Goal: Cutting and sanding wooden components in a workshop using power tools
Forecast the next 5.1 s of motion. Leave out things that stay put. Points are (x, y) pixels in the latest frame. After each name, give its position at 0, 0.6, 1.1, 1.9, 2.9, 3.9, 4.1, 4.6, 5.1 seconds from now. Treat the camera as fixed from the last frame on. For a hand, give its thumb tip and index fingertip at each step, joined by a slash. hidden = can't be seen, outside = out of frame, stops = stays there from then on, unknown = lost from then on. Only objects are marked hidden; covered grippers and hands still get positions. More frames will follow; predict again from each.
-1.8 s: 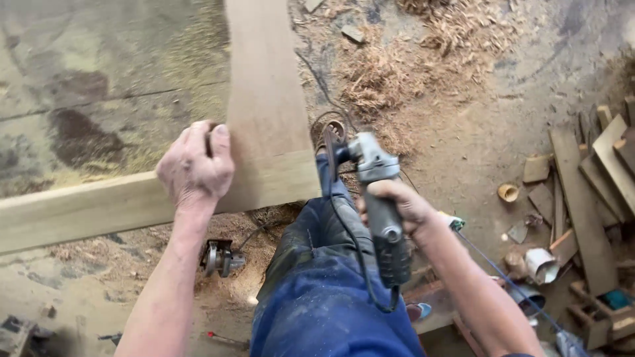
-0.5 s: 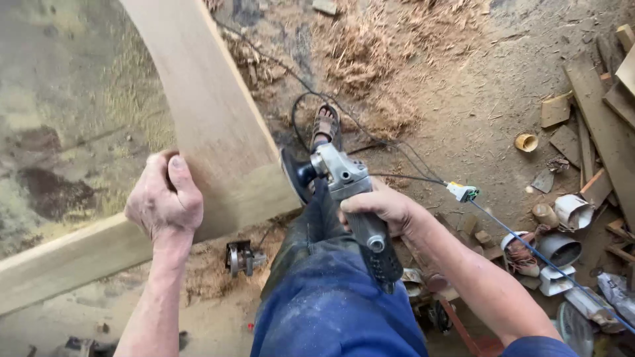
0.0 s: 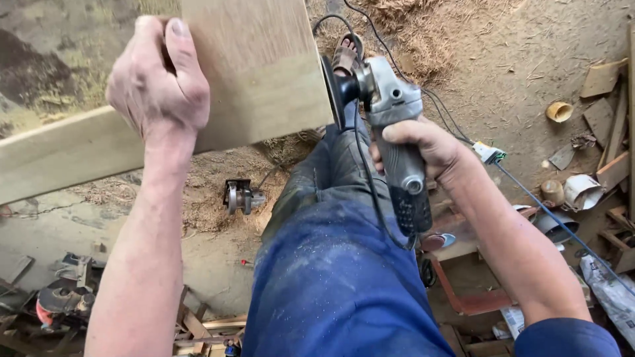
grey angle grinder with sanding disc: (399, 144) (395, 158) (395, 152) (397, 151) (414, 145) (479, 203) (460, 226) (273, 217) outside
left hand: (171, 23)/(174, 50) (169, 21)/(166, 51) (169, 24)/(171, 42) (172, 24)/(171, 41) (166, 29)/(169, 46) (408, 280)/(410, 224) (405, 280)/(410, 253) (291, 336)/(210, 251) outside
right hand: (388, 137)/(375, 133) (384, 147)/(370, 140) (383, 146)/(371, 142) (384, 142)/(374, 140) (409, 137)/(385, 124) (510, 179)/(471, 160) (484, 205)/(447, 181) (296, 187)/(246, 152) (244, 8)/outside

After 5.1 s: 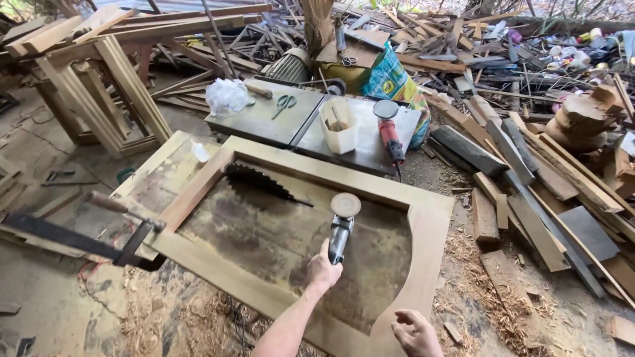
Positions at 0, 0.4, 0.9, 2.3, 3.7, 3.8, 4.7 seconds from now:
white plastic container: (338, 125) (338, 125) (341, 124) (274, 245) stops
metal try square: (336, 117) (336, 117) (336, 117) (225, 218) outside outside outside
left hand: (339, 262)/(329, 239) (319, 217)/(318, 219) (342, 140)/(338, 139) (218, 206)/(228, 213) outside outside outside
right hand: (393, 324)/(395, 313) (387, 279)/(389, 276) (400, 280)/(398, 279) (276, 216)/(273, 218) outside outside outside

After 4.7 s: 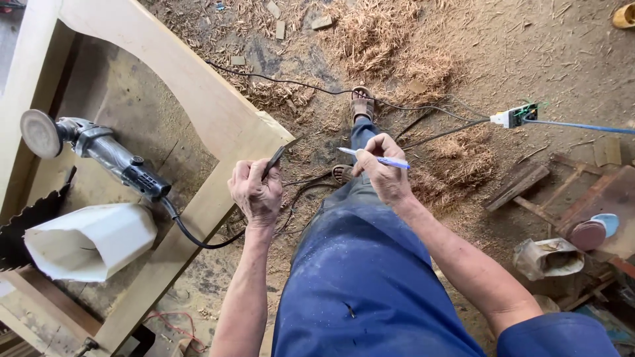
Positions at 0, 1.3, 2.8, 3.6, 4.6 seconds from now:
metal try square: (273, 162) (277, 157) (277, 157) (278, 157) (269, 190)
blue ballpoint pen: (375, 158) (322, 159) (318, 158) (321, 157) (444, 136)
left hand: (275, 163)/(271, 166) (275, 161)/(271, 166) (277, 160)/(271, 167) (276, 160)/(272, 166) (207, 226)/(212, 224)
right hand: (355, 151)/(361, 153) (311, 154)/(303, 141) (307, 147)/(298, 138) (308, 148)/(301, 138) (419, 113)/(408, 102)

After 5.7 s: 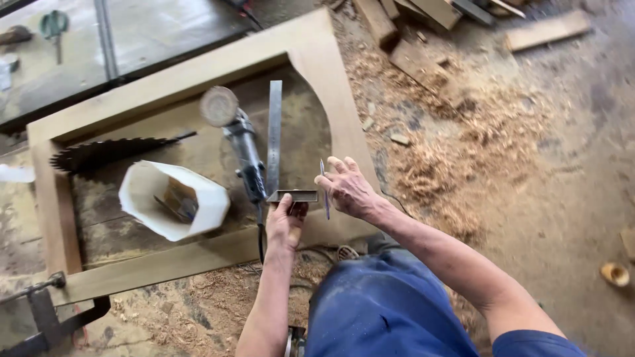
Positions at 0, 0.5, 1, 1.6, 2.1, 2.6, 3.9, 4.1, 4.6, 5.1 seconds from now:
grey angle grinder with sanding disc: (245, 151) (245, 146) (293, 182) (496, 250) (462, 254) (432, 247) (430, 227) (435, 243) stops
metal try square: (275, 147) (269, 128) stops
blue ballpoint pen: (324, 188) (312, 166) (308, 159) (303, 149) stops
left hand: (290, 197)/(284, 194) (269, 181)/(243, 170) (310, 227)/(293, 197) (440, 263)/(423, 230) (375, 170)/(364, 155) (367, 149)/(358, 127) stops
right hand: (337, 192)/(319, 182) (309, 151)/(292, 144) (328, 197)/(326, 181) (506, 233)/(500, 238) (448, 240)/(446, 239) (415, 239)/(414, 241) (412, 230)/(414, 235) (420, 249)/(420, 248) (419, 249)/(418, 249) (417, 241)/(416, 241)

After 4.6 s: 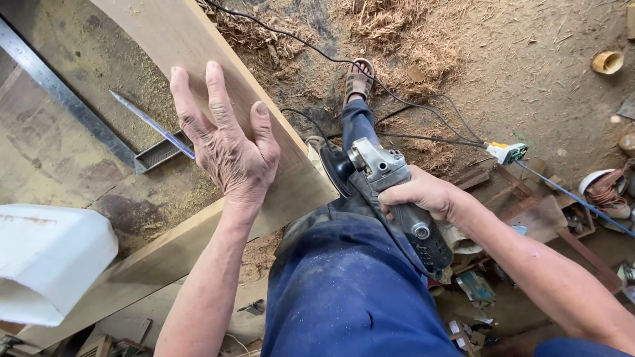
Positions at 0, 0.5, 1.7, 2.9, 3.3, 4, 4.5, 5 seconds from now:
grey angle grinder with sanding disc: (401, 200) (399, 197) (393, 189) (404, 194) (401, 197) (401, 195) (400, 198) (389, 184)
left hand: (253, 101)/(212, 67) (253, 102)/(212, 67) (255, 102)/(214, 68) (245, 103)/(231, 97) (249, 90)/(207, 74) (249, 89)/(205, 69) (251, 93)/(208, 68) (252, 99)/(209, 66)
right hand: (384, 206)/(382, 203) (379, 200)/(378, 196) (374, 189)/(373, 186) (386, 198)/(384, 196) (383, 202)/(381, 199) (383, 201)/(380, 199) (381, 203)/(380, 198) (370, 183)/(369, 180)

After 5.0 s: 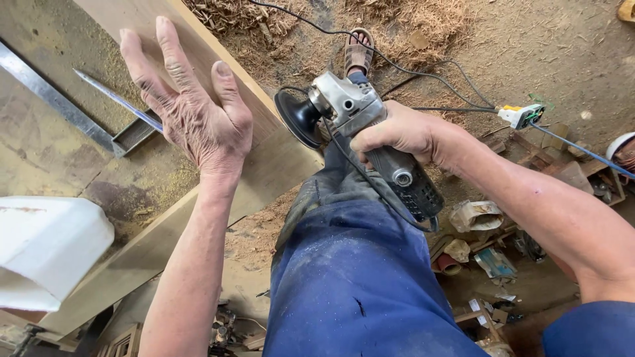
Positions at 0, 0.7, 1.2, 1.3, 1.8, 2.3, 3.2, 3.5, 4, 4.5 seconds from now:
grey angle grinder with sanding disc: (379, 150) (379, 149) (395, 170) (399, 174) (412, 177) (409, 188) (419, 138) (408, 152) (415, 158) (418, 178)
left hand: (216, 62)/(160, 25) (212, 63)/(161, 24) (211, 61)/(161, 22) (211, 60)/(162, 22) (215, 61)/(165, 23) (212, 52)/(156, 17) (460, 204)/(379, 132) (458, 190)/(384, 150) (455, 213)/(381, 172) (452, 241)/(383, 190)
right hand: (358, 150)/(358, 148) (361, 153)/(360, 149) (378, 174)/(376, 168) (381, 177)/(380, 171) (396, 179)/(391, 173) (390, 188)/(390, 183) (400, 115)/(386, 118) (387, 136)/(382, 137) (399, 139)/(393, 143) (403, 147)/(395, 150)

